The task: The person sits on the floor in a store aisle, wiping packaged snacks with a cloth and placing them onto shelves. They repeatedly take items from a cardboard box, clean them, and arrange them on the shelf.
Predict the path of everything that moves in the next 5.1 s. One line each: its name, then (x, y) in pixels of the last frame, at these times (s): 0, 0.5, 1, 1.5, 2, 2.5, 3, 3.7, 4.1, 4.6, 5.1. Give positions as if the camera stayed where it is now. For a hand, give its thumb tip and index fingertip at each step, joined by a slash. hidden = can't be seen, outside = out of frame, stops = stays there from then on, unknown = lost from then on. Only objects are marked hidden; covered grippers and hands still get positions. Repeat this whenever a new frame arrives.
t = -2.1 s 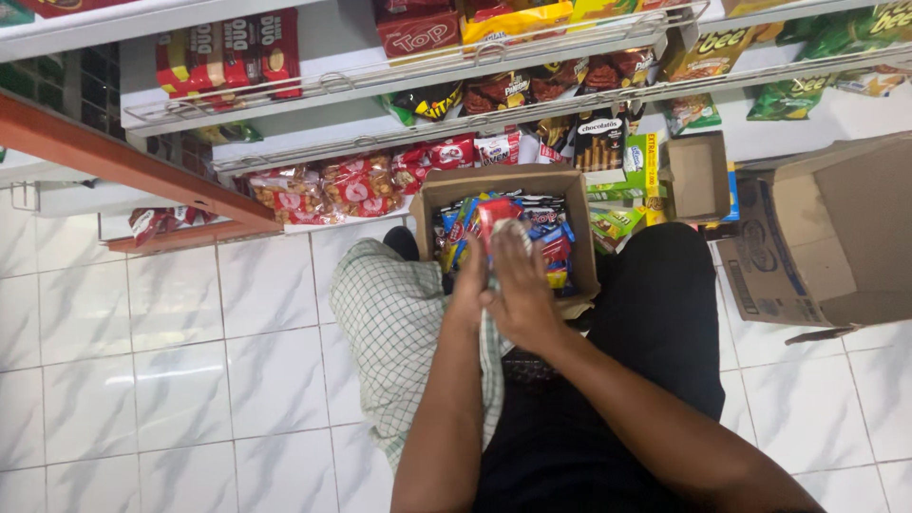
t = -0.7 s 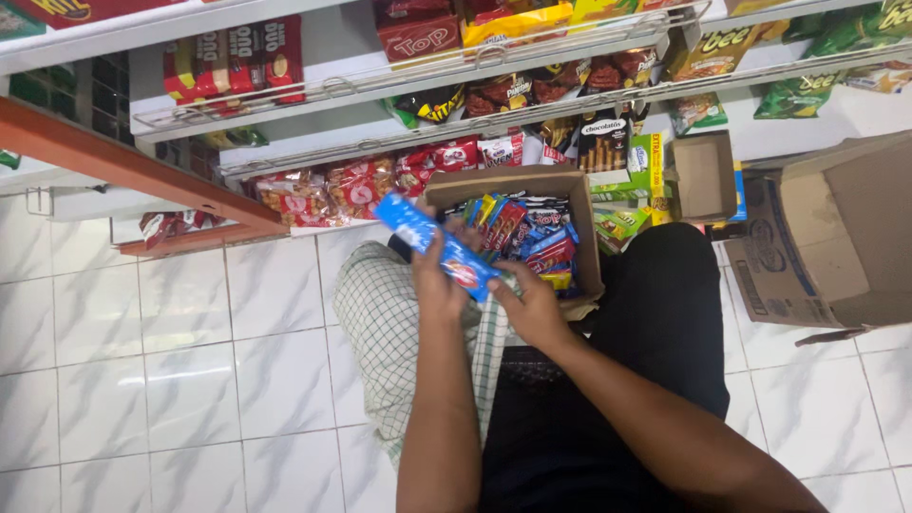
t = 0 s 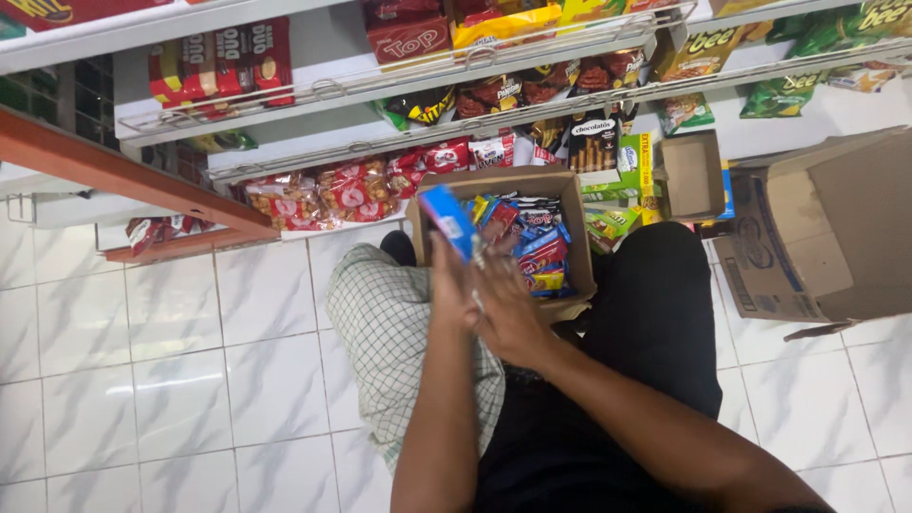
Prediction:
red and blue Slai O'lai biscuit pack: (456, 235) (491, 233) (494, 237) (500, 239) (505, 241) (501, 246) (495, 244) (501, 248) (506, 244) (502, 240) (451, 243)
left hand: (431, 235)/(474, 220) (464, 240)/(502, 230) (464, 238)/(495, 227) (467, 237)/(491, 227) (476, 242)/(502, 227) (470, 242)/(494, 218) (463, 240)/(490, 220) (478, 245)/(499, 227) (486, 244)/(502, 228) (472, 242)/(501, 232) (423, 239)/(456, 219)
right hand: (467, 312)/(476, 258) (483, 294)/(493, 241) (482, 292)/(493, 238) (485, 289)/(497, 235) (492, 283)/(508, 231) (490, 285)/(505, 234) (489, 286)/(503, 235) (491, 285)/(506, 235) (489, 288)/(501, 237) (486, 288)/(493, 237) (463, 318)/(467, 264)

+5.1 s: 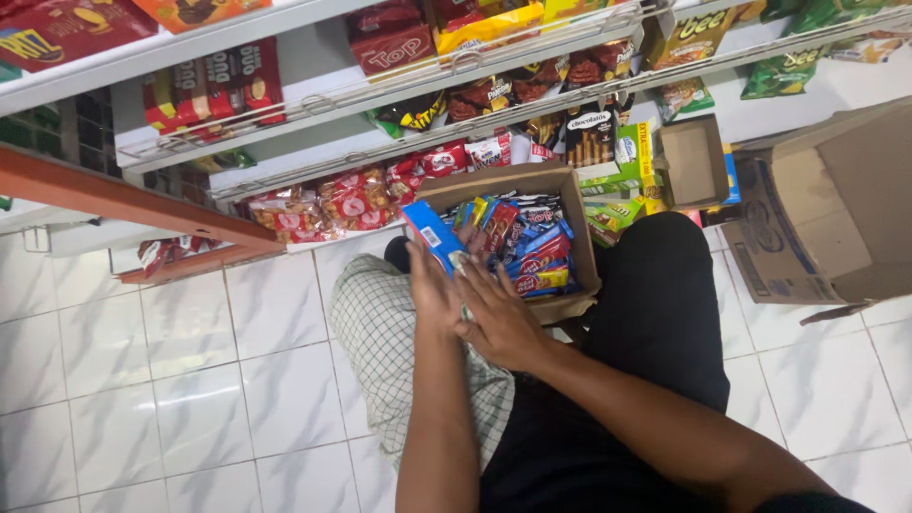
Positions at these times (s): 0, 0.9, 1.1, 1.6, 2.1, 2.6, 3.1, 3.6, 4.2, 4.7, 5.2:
red and blue Slai O'lai biscuit pack: (442, 247) (435, 244) (480, 238) (437, 246) (456, 239) (461, 237) (440, 242) (449, 238) (446, 238) (455, 241) (436, 243)
left hand: (413, 245)/(446, 222) (406, 251)/(444, 224) (453, 247)/(493, 229) (405, 252)/(435, 224) (424, 253)/(466, 224) (426, 249)/(468, 227) (410, 254)/(450, 222) (422, 250)/(462, 225) (421, 248)/(459, 220) (425, 245)/(467, 222) (418, 245)/(449, 224)
right hand: (457, 322)/(458, 267) (453, 324)/(455, 272) (474, 294)/(479, 241) (453, 328)/(454, 275) (470, 298)/(476, 243) (454, 324)/(458, 270) (461, 313)/(467, 260) (464, 315)/(466, 262) (464, 315)/(468, 259) (468, 306)/(471, 254) (458, 330)/(459, 277)

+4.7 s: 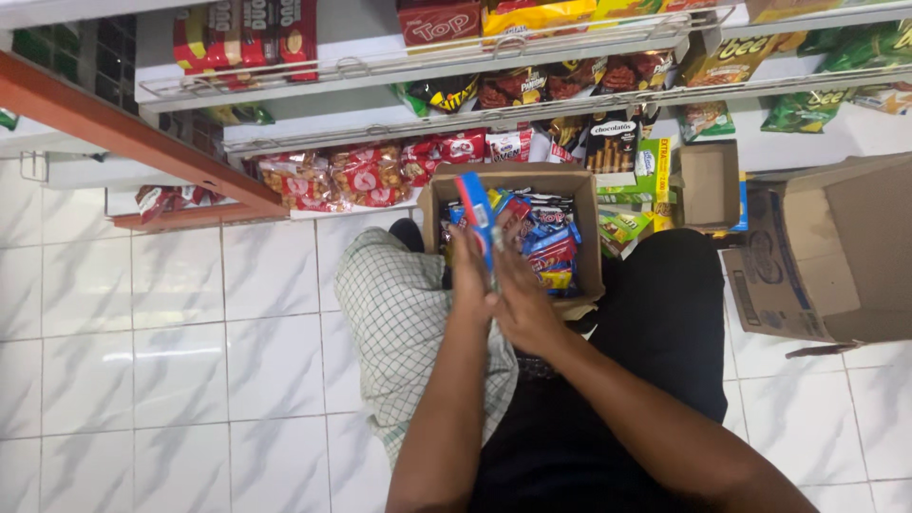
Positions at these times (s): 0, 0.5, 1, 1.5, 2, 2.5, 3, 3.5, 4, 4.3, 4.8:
red and blue Slai O'lai biscuit pack: (480, 228) (459, 228) (439, 228) (453, 225) (480, 222) (500, 227) (517, 232) (512, 236) (505, 238) (510, 247) (513, 246)
left hand: (450, 228)/(494, 210) (442, 227)/(475, 210) (408, 233)/(439, 205) (445, 224)/(445, 207) (462, 226)/(491, 213) (476, 230)/(508, 222) (483, 231)/(514, 227) (474, 226)/(505, 220) (481, 226)/(508, 225) (488, 229)/(510, 221) (491, 230)/(510, 219)
right hand: (489, 292)/(498, 241) (476, 315)/(482, 263) (473, 319)/(479, 263) (492, 298)/(494, 254) (480, 302)/(491, 250) (495, 286)/(506, 239) (501, 284)/(514, 234) (498, 282)/(511, 234) (488, 294)/(501, 244) (498, 284)/(514, 233) (496, 285)/(512, 235)

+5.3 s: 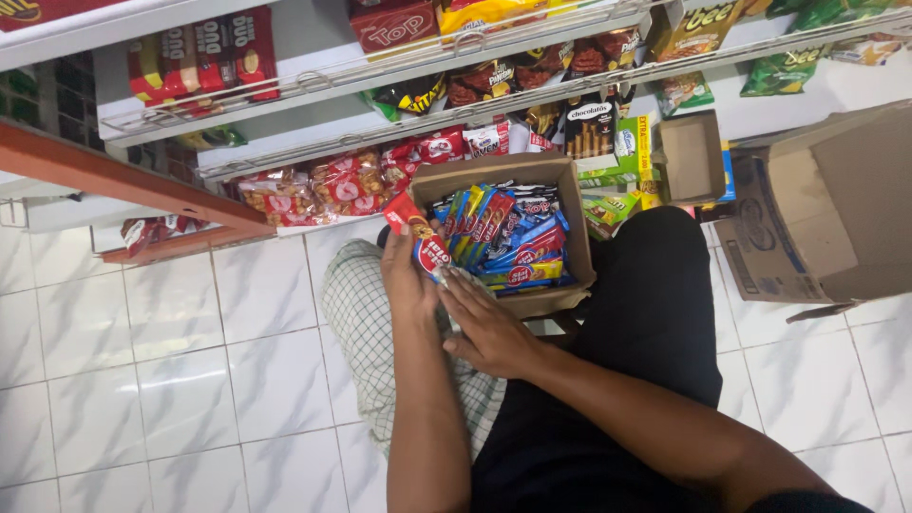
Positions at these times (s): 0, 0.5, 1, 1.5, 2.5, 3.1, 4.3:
red and blue Slai O'lai biscuit pack: (428, 248) (368, 257) (379, 250) (394, 235) (427, 245) (441, 257) (475, 188)
white checkered cloth: (386, 346) (403, 348) (355, 331) stops
black handheld barcode scanner: hidden hidden hidden hidden (503, 205) (477, 233) (494, 275)
left hand: (400, 228)/(407, 215) (330, 249)/(332, 236) (361, 240)/(346, 229) (388, 229)/(383, 217) (411, 221)/(435, 218) (429, 227)/(456, 235) (475, 182)/(462, 167)
right hand: (444, 344)/(442, 286) (480, 322)/(477, 312) (467, 295)/(472, 290) (443, 290)/(440, 280) (518, 252)/(521, 218) (501, 269)/(501, 226) (492, 232)/(493, 199)

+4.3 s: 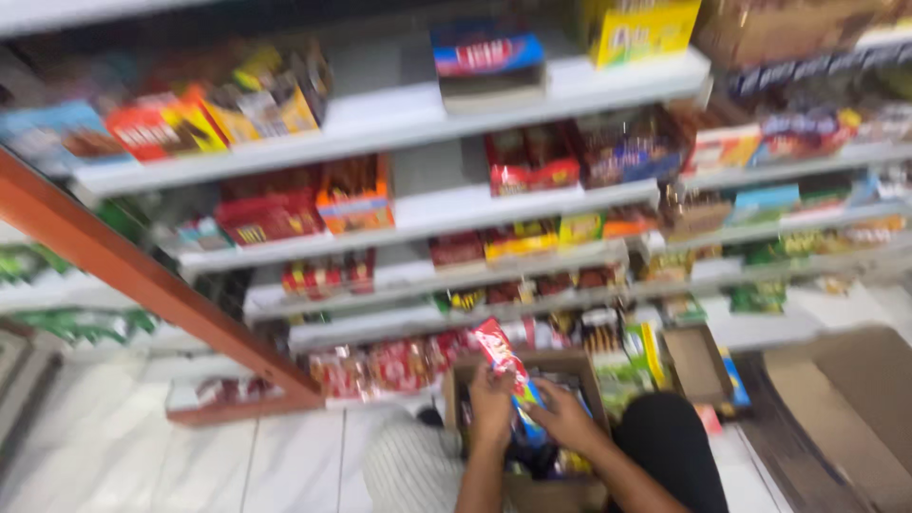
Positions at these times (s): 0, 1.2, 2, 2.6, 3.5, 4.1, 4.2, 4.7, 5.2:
red and blue Slai O'lai biscuit pack: (513, 376) (531, 114) (541, 118) (540, 119) hidden hidden hidden hidden hidden
black handheld barcode scanner: (530, 453) hidden hidden hidden (513, 503) (502, 482) (502, 479) (532, 487) (532, 487)
left hand: (513, 371)/(504, 362) (513, 160)/(515, 127) (518, 170)/(522, 123) (533, 236)/(525, 208) (523, 502)/(527, 498) (531, 496)/(532, 498) (529, 494)/(530, 496) (508, 496)/(509, 493) (493, 467)/(490, 472)
right hand: (527, 413)/(526, 389) (536, 135)/(538, 122) (536, 146)/(536, 124) (553, 366)/(550, 366) (547, 489)/(548, 494) (506, 464)/(508, 464) (507, 461)/(510, 461) (515, 472)/(515, 470) (517, 453)/(519, 457)

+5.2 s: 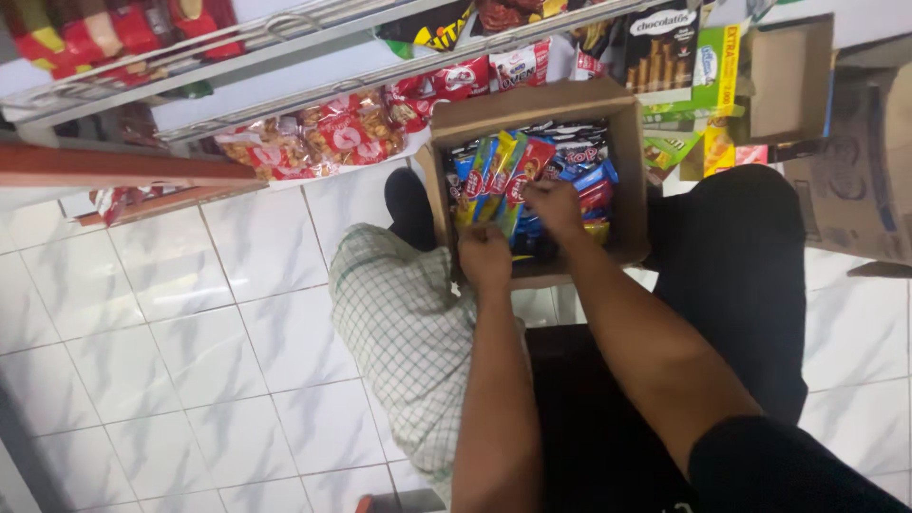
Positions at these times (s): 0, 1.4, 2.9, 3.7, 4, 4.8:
white checkered cloth: (409, 345) (417, 349) (429, 340) (418, 342) (430, 340) (430, 341)
red and blue Slai O'lai biscuit pack: (520, 185) (462, 220) (488, 241) (488, 216) (495, 220) (509, 214)
left hand: (492, 225)/(487, 227) (430, 245)/(478, 204) (458, 225)/(483, 209) (447, 214)/(491, 183) (451, 219)/(496, 184) (491, 217)/(518, 193)
right hand: (522, 194)/(523, 194) (492, 340)/(496, 267) (527, 287)/(531, 247) (489, 299)/(511, 232) (497, 320)/(514, 252) (516, 297)/(537, 230)

